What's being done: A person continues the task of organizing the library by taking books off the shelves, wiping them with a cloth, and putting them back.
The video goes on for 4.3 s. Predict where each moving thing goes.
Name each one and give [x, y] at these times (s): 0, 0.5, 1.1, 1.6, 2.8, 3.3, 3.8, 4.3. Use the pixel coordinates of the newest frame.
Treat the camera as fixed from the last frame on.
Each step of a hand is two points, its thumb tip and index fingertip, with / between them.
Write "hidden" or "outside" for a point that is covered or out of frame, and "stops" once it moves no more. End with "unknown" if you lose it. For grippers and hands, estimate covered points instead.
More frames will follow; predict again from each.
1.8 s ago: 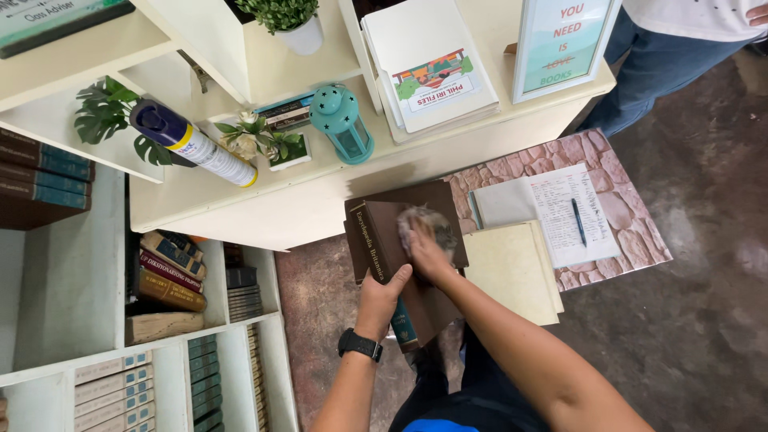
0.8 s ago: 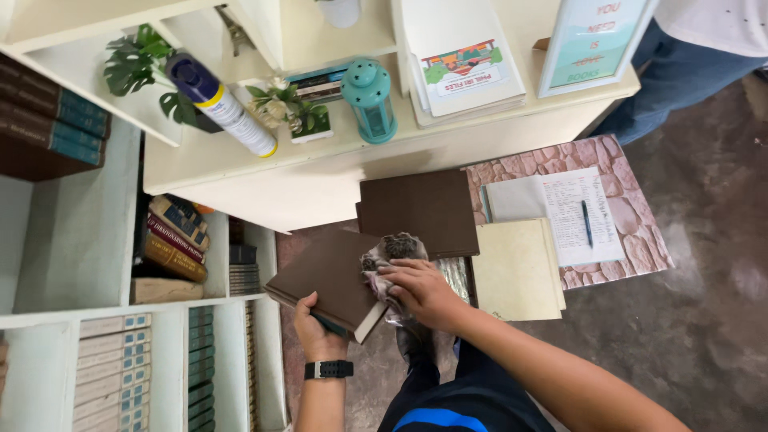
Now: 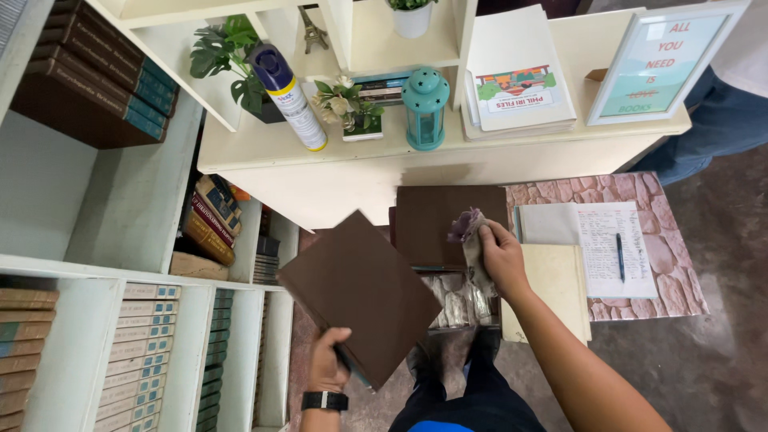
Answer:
brown encyclopedia volume with teal spine band: [360, 300] [379, 320] [377, 336] [316, 302] [304, 285] [202, 280] [163, 243] [133, 208]
gray-purple patterned cloth: [472, 240] [390, 263] [432, 276] [452, 331] [467, 240] stops
left hand: [350, 339]/[344, 315] [379, 363]/[376, 333] [365, 388]/[362, 370] [309, 339]/[301, 322] [354, 314]/[305, 312] [239, 302]/[187, 303] [208, 270]/[168, 269] [178, 212]/[146, 218]
right hand: [482, 237]/[473, 232] [402, 284]/[389, 279] [429, 260]/[421, 270] [444, 308]/[440, 305] [360, 349]/[349, 312] [250, 340]/[245, 316] [202, 302]/[198, 266] [155, 234]/[153, 207]

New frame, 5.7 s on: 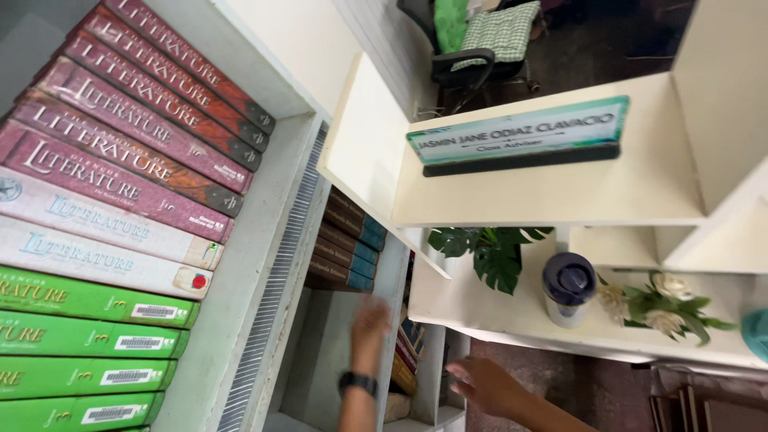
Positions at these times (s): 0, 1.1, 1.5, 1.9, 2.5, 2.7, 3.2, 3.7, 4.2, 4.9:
brown encyclopedia volume with teal spine band: [734, 410] [734, 410] [734, 410] [734, 410] [734, 410] [734, 410] outside outside outside outside
small teal lantern: [757, 334] [757, 334] [757, 334] [757, 334] [757, 334] [757, 334] [757, 334] [757, 334] [757, 334] outside
left hand: [394, 318]/[376, 308] outside outside outside outside outside outside outside outside outside
right hand: [452, 391]/[448, 375] outside outside outside outside outside outside outside outside outside

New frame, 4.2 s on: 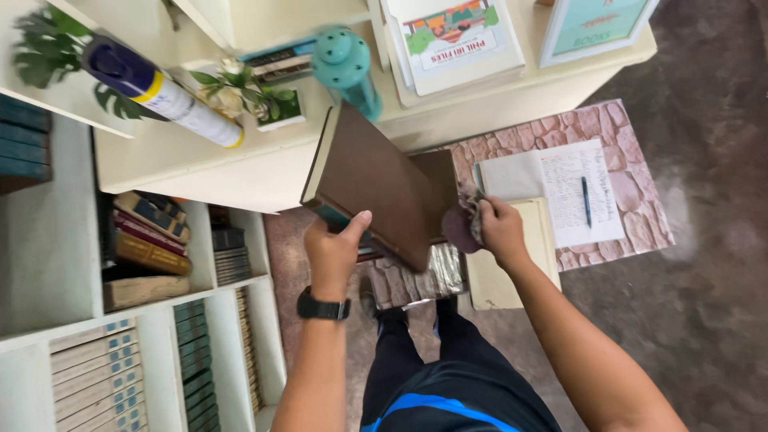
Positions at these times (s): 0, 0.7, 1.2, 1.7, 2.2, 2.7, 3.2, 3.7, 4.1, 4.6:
brown encyclopedia volume with teal spine band: [374, 186] [349, 227] [339, 193] [341, 183] [422, 201] [428, 196] [422, 196] [401, 205] [380, 201] [367, 212]
gray-purple patterned cloth: [464, 223] [409, 184] [381, 159] [383, 146] [511, 197] [452, 175] [477, 155] [452, 155] [425, 167] [412, 199]
small teal lantern: [348, 72] [376, 134] [354, 98] [348, 71] stops
left hand: [369, 218]/[350, 217] [345, 221]/[328, 207] [338, 182]/[324, 167] [337, 174]/[323, 160] [383, 238]/[375, 210] [407, 227]/[397, 197] [383, 238]/[370, 209] [374, 241]/[358, 209] [361, 244]/[346, 224] [354, 263]/[337, 235]
right hand: [482, 206]/[476, 200] [409, 123]/[407, 145] [391, 88]/[390, 103] [388, 85]/[386, 106] [525, 187]/[521, 189] [440, 205]/[428, 192] [465, 176]/[455, 177] [439, 181]/[428, 179] [434, 171]/[419, 160] [418, 180]/[402, 173]

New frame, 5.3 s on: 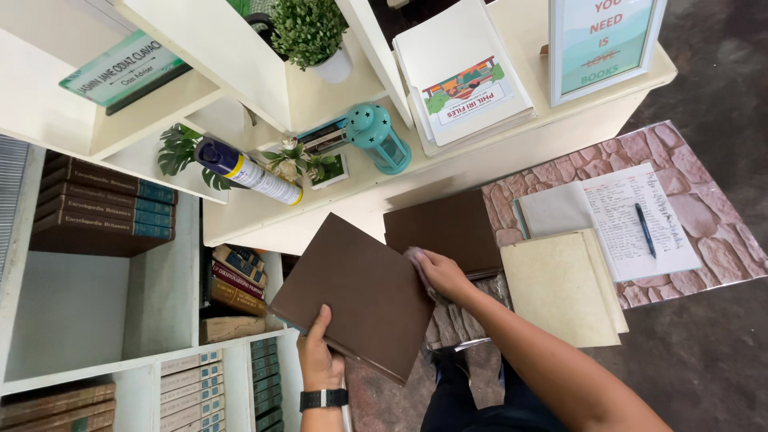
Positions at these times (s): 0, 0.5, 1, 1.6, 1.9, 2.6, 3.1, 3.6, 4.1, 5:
brown encyclopedia volume with teal spine band: [355, 296] [345, 285] [353, 295] [346, 346] [349, 393] outside [283, 431] [267, 418] outside [264, 390]
gray-purple patterned cloth: [420, 266] [428, 261] [417, 245] [436, 247] stops
left hand: [325, 313]/[322, 305] [315, 316]/[322, 310] [327, 332]/[329, 327] [358, 370]/[344, 376] [369, 396]/[355, 385] outside outside outside outside outside
right hand: [418, 259]/[414, 258] [436, 257]/[430, 267] [416, 266]/[406, 268] [374, 311]/[358, 289] [365, 404]/[348, 373] [308, 416]/[287, 397] [295, 402]/[278, 384] [320, 408]/[300, 392] [326, 418]/[304, 400] [291, 431]/[293, 415]

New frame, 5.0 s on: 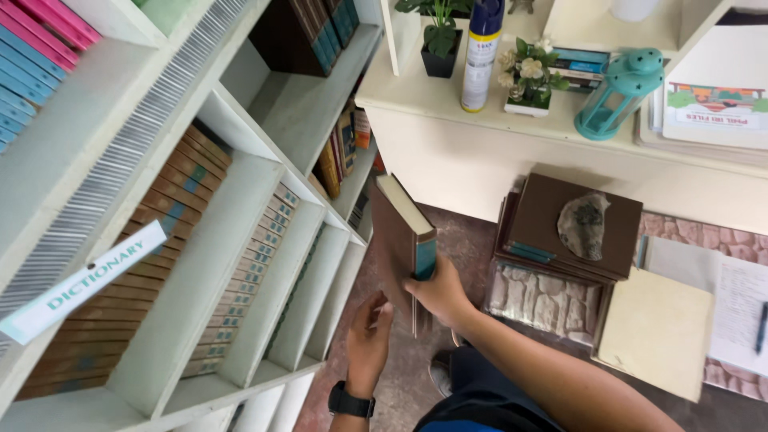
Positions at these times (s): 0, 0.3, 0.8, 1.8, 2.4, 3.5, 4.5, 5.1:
brown encyclopedia volume with teal spine band: [402, 240] [371, 172] [315, 79] [349, 127] [314, 102] [311, 59] [299, 59] [299, 59]
left hand: [392, 313]/[386, 299] [370, 202]/[362, 194] [326, 112]/[326, 102] [334, 169]/[334, 166] [319, 91]/[301, 119] [297, 15]/[297, 35] [271, 44]/[275, 67] [409, 248]/[409, 232]
right hand: [410, 287]/[416, 276] [383, 226]/[387, 208] [345, 119]/[336, 78] [371, 102]/[373, 99] [362, 97]/[362, 110] [328, 90]/[342, 80] [356, 143]/[348, 137] [431, 206]/[428, 201]

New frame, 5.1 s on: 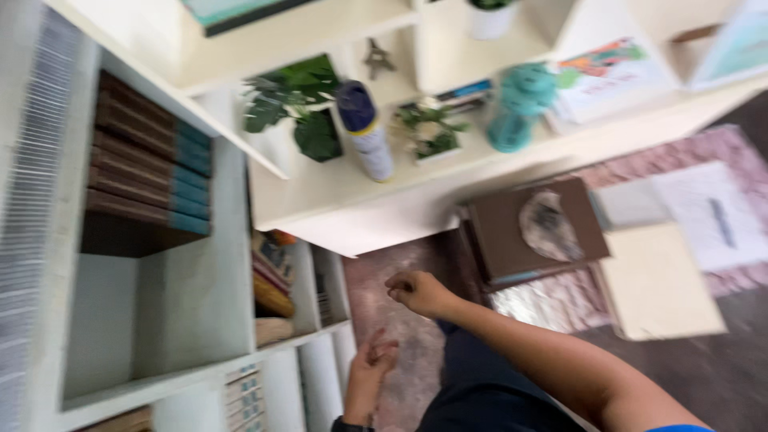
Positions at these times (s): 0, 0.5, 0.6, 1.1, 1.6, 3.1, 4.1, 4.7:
brown encyclopedia volume with teal spine band: [536, 228] [536, 228] [536, 228] [536, 228] [536, 228] [522, 257] [496, 374] outside
gray-purple patterned cloth: [548, 226] [548, 226] [548, 226] [548, 226] [532, 218] [548, 264] [516, 360] outside
left hand: [397, 354]/[384, 331] [431, 403]/[432, 393] [440, 405]/[441, 396] [493, 334]/[493, 333] [500, 272]/[467, 272] [555, 282]/[533, 299] [547, 396]/[503, 416] outside
right hand: [391, 299]/[385, 292] [488, 366]/[480, 358] [491, 365]/[483, 356] [545, 321]/[533, 314] [542, 255]/[533, 234] [554, 278]/[539, 261] [533, 386]/[503, 360] outside/[485, 409]

